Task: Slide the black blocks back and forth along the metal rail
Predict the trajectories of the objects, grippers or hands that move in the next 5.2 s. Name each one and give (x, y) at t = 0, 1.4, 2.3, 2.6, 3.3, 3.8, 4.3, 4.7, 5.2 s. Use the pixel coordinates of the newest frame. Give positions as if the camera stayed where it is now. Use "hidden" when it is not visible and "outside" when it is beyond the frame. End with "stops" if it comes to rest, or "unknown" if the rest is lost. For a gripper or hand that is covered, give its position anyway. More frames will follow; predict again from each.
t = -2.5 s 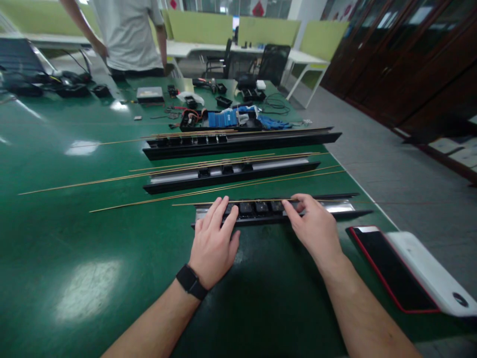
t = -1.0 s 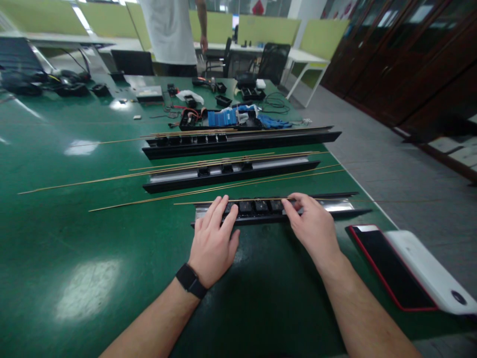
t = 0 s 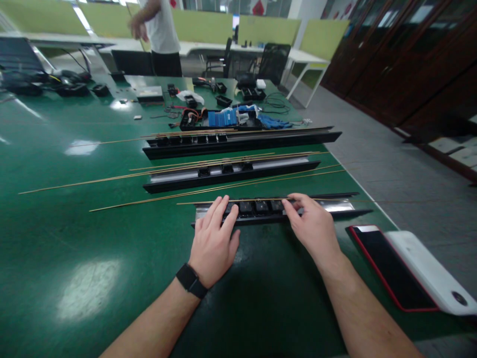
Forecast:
thin brass rod: (253, 200) (256, 200) (258, 200) (258, 200) (260, 199) (262, 199) (262, 199) (263, 199) (266, 199)

